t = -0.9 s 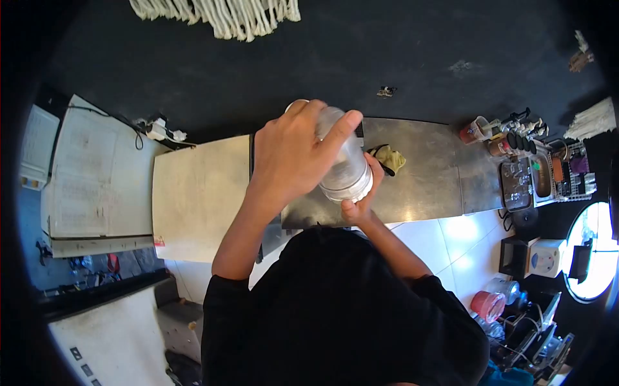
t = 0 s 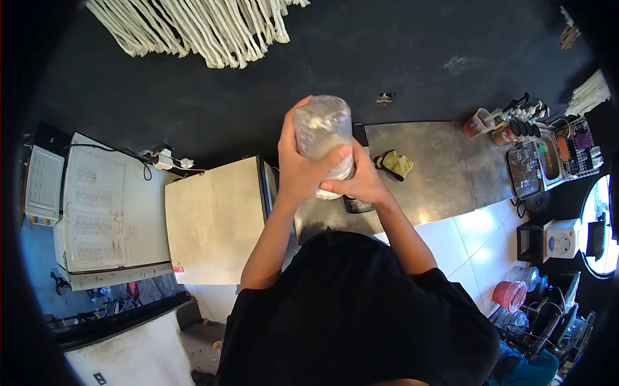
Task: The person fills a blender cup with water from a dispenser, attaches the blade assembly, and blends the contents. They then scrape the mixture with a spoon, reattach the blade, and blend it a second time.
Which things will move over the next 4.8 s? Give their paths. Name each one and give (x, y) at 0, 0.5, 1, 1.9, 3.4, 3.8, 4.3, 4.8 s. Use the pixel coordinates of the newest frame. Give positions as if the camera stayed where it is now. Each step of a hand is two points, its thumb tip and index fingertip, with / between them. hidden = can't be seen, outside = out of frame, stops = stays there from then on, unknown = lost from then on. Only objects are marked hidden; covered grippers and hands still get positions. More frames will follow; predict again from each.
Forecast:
clear blender cup with white blade base: (325, 141) (308, 148) (292, 149) (306, 138) (319, 170) (311, 120) (301, 124) (299, 126)
left hand: (350, 151)/(317, 102) (280, 140)/(300, 129) (262, 146)/(295, 132) (305, 133)/(291, 126) (295, 169)/(299, 155) (296, 169)/(294, 166) (304, 156)/(289, 137) (306, 168)/(287, 145)
right hand: (321, 188)/(324, 133) (360, 135)/(351, 110) (305, 191)/(332, 124) (358, 130)/(317, 126) (317, 182)/(322, 158) (306, 135)/(317, 105) (313, 134)/(293, 108) (305, 136)/(293, 112)

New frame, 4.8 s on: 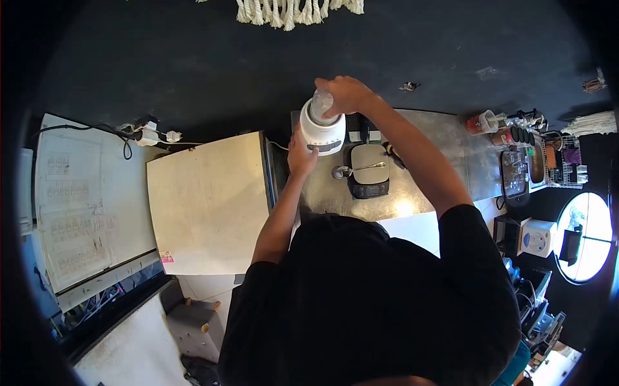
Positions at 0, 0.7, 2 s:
left hand: (317, 149)/(298, 122) (337, 144)/(297, 124) (338, 144)/(298, 125)
right hand: (329, 118)/(316, 88) (318, 114)/(325, 87) (317, 114)/(326, 86)

